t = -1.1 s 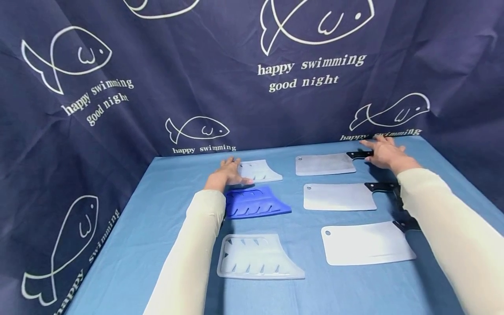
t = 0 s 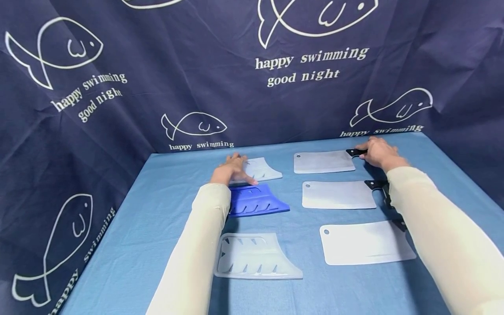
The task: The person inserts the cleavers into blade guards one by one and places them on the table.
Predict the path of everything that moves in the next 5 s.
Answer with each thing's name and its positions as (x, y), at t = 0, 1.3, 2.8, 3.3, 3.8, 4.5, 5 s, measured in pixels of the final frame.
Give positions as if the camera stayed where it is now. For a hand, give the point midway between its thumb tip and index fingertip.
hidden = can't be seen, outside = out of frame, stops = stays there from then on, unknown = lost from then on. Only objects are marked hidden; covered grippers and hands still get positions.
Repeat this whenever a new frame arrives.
translucent white blade guard: (255, 170) (244, 162) (251, 163) (254, 164) (256, 163) (262, 162) (286, 161)
black-handled cleaver: (342, 158) (366, 141) (365, 142) (360, 147) (361, 147) (350, 150) (317, 155)
left hand: (256, 170) (244, 163) (251, 163) (254, 165) (255, 164) (262, 162) (282, 161)
right hand: (365, 152) (402, 129) (402, 128) (393, 132) (394, 132) (381, 135) (351, 142)

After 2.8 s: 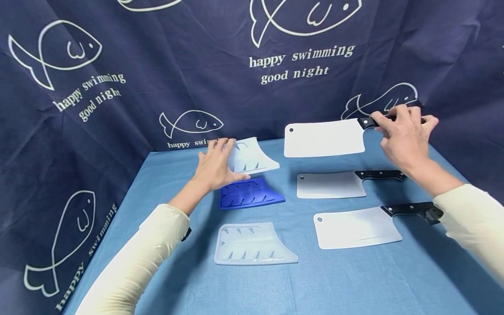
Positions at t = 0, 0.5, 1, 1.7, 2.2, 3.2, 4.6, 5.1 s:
translucent white blade guard: (247, 157) (250, 157) (251, 156) (257, 155) (280, 154) (283, 152) (280, 161) (280, 161)
black-handled cleaver: (352, 134) (347, 138) (348, 138) (338, 141) (308, 147) (304, 146) (294, 157) (294, 157)
left hand: (247, 157) (250, 159) (251, 158) (258, 156) (276, 155) (283, 152) (281, 161) (281, 160)
right hand: (387, 121) (378, 124) (379, 124) (367, 127) (339, 135) (330, 134) (313, 151) (314, 150)

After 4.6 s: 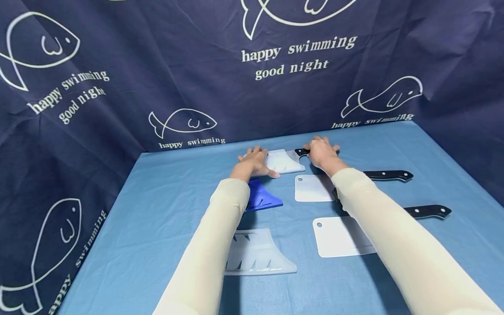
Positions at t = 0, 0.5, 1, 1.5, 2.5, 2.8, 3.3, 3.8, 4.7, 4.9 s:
blue blade guard: (257, 197) (257, 197) (257, 197) (257, 197) (257, 197) (251, 201) (251, 200) (254, 194) (261, 187) (261, 187)
black-handled cleaver: (325, 187) (325, 187) (325, 187) (325, 187) (325, 187) (362, 189) (361, 188) (371, 178) (418, 184) (416, 186)
left hand: (278, 162) (278, 161) (269, 163) (251, 174) (245, 199) (250, 198) (249, 199) (251, 192) (251, 183) (253, 183)
right hand: (312, 150) (313, 149) (328, 151) (360, 158) (389, 177) (382, 176) (387, 175) (400, 164) (420, 160) (418, 160)

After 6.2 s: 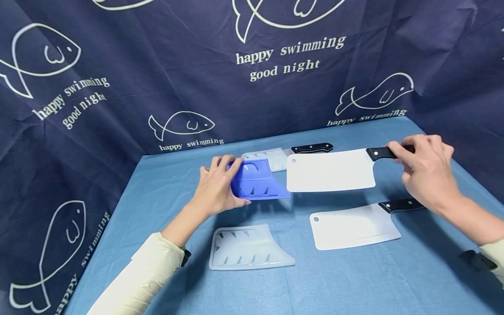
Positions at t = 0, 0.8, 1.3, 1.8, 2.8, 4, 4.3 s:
blue blade guard: (253, 180) (256, 181) (286, 177) (285, 180) (285, 195) (284, 196) (280, 197)
black-handled cleaver: (361, 165) (344, 167) (307, 168) (307, 170) (304, 187) stops
left hand: (251, 181) (256, 182) (279, 179) (281, 181) (284, 197) (282, 198) (275, 198)
right hand: (405, 154) (379, 155) (348, 159) (344, 160) (332, 178) (329, 181) (337, 180)

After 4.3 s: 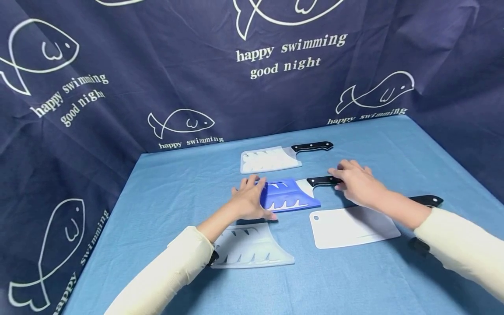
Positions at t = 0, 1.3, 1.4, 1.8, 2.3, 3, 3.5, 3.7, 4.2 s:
translucent white blade guard: (247, 246) (247, 246) (256, 246) (256, 245) (257, 242) (259, 222) stops
black-handled cleaver: (375, 221) (375, 221) (378, 218) (377, 218) (375, 216) (380, 200) (377, 202) stops
left hand: (276, 197) (254, 245) (254, 247) (253, 247) (254, 244) (255, 226) (255, 225) stops
right hand: (337, 179) (404, 203) (404, 206) (406, 205) (410, 202) (417, 191) stops

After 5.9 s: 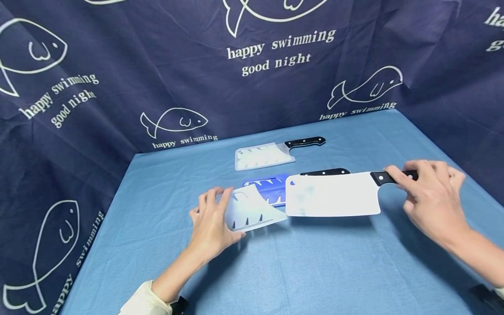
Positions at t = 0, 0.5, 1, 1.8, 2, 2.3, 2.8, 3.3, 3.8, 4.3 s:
translucent white blade guard: (247, 209) (248, 208) (251, 210) (254, 211) (250, 209) (252, 210) (247, 206) (265, 211) (286, 206) (288, 212)
black-handled cleaver: (363, 189) (361, 191) (362, 190) (356, 189) (361, 190) (357, 189) (355, 189) (333, 198) (306, 197) (309, 201)
left hand: (243, 212) (245, 212) (247, 212) (251, 213) (247, 211) (248, 211) (242, 209) (258, 210) (277, 207) (280, 212)
right hand: (405, 181) (402, 181) (405, 181) (399, 182) (403, 180) (401, 182) (397, 180) (373, 187) (343, 189) (343, 192)

